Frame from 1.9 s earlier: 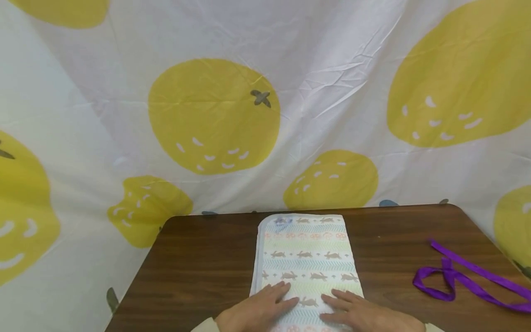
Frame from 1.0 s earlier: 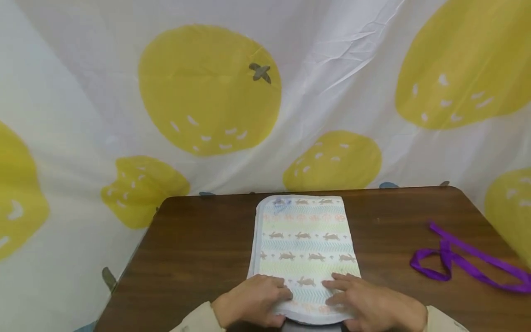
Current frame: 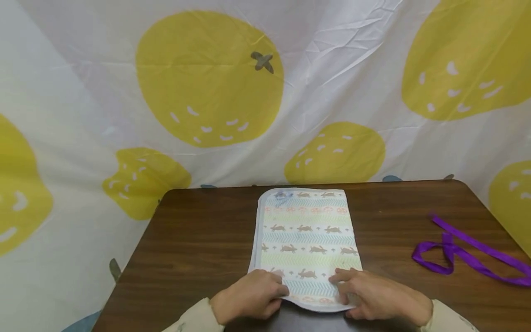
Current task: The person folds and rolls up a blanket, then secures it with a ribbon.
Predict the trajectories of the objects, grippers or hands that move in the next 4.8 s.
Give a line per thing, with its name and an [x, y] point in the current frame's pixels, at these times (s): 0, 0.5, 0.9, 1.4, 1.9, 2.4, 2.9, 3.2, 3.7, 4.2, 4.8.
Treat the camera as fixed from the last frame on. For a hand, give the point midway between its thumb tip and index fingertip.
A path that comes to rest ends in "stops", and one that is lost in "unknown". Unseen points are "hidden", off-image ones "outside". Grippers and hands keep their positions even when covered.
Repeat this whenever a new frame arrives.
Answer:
left hand: [280, 293] [283, 288] [282, 284] [285, 273] [283, 270] [283, 270] [288, 284] [287, 282] [281, 279] [286, 272] [285, 265]
right hand: [345, 303] [342, 302] [347, 295] [336, 277] [336, 273] [336, 274] [340, 288] [341, 288] [341, 282] unknown

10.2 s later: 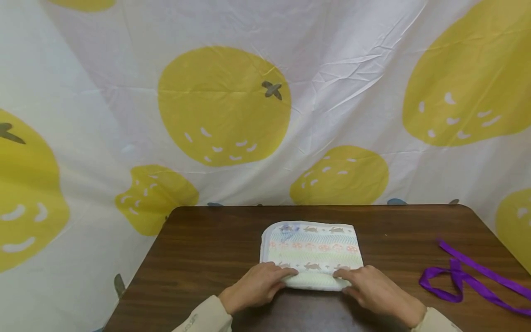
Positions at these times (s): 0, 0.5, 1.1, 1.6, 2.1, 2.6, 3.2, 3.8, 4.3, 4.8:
left hand: [294, 272] [293, 272] [291, 263] [294, 267] [293, 267] [294, 264] [295, 266] [294, 259] stops
right hand: [337, 277] [338, 278] [336, 266] [336, 274] [336, 270] [334, 266] stops

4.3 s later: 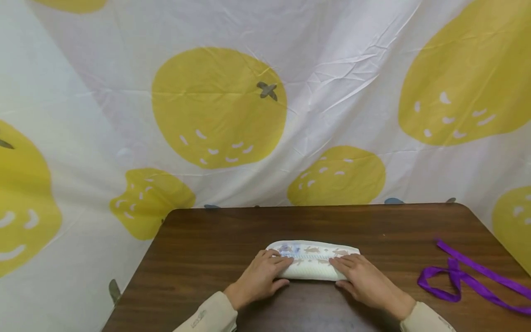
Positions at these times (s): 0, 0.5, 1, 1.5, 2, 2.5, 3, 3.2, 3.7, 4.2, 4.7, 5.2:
pastel rabbit-pattern blanket: [310, 262] [312, 261] [312, 264] [312, 271] [311, 269] [310, 265] [309, 262] [309, 262] [307, 253] [308, 239] stops
left hand: [294, 265] [295, 262] [295, 264] [294, 267] [293, 258] [293, 253] [297, 256] [294, 255] [290, 245] [292, 232] [296, 232] [297, 232]
right hand: [332, 265] [332, 265] [333, 265] [335, 266] [334, 258] [331, 251] [328, 257] [330, 257] [329, 248] [327, 234] [321, 236] [322, 234]

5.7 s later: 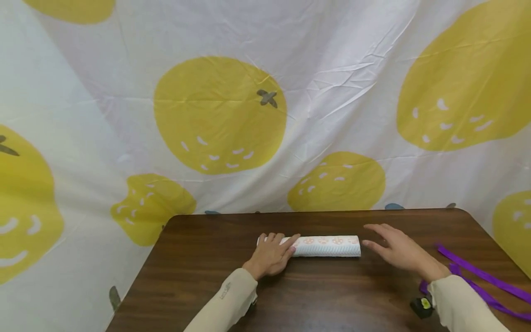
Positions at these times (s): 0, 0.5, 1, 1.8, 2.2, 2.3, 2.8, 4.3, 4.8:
purple ribbon: [479, 279] [479, 279] [463, 286] [453, 292] [444, 292] [444, 292] [443, 294] [435, 301] [436, 304]
right hand: [362, 230] [420, 247] [438, 258] [420, 261] [408, 263] [407, 263] [406, 265] [400, 274] [400, 275]

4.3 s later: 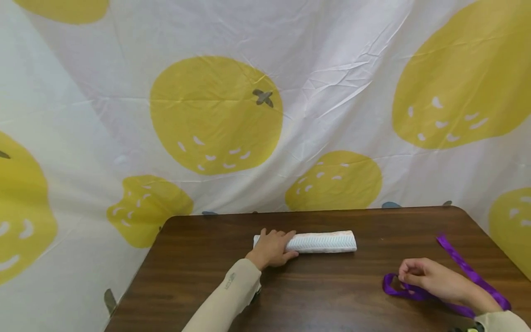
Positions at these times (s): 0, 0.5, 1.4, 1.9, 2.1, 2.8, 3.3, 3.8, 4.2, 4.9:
purple ribbon: [431, 298] [432, 300] [429, 300] [425, 298] [427, 299] [427, 298] [426, 299] [412, 298] [399, 300] [373, 305]
left hand: [298, 238] [299, 240] [303, 241] [303, 241] [303, 241] [303, 240] [304, 240] [303, 238] [306, 240] [331, 285]
right hand: [397, 273] [397, 273] [396, 276] [392, 275] [392, 275] [391, 271] [389, 272] [380, 272] [366, 271] [342, 275]

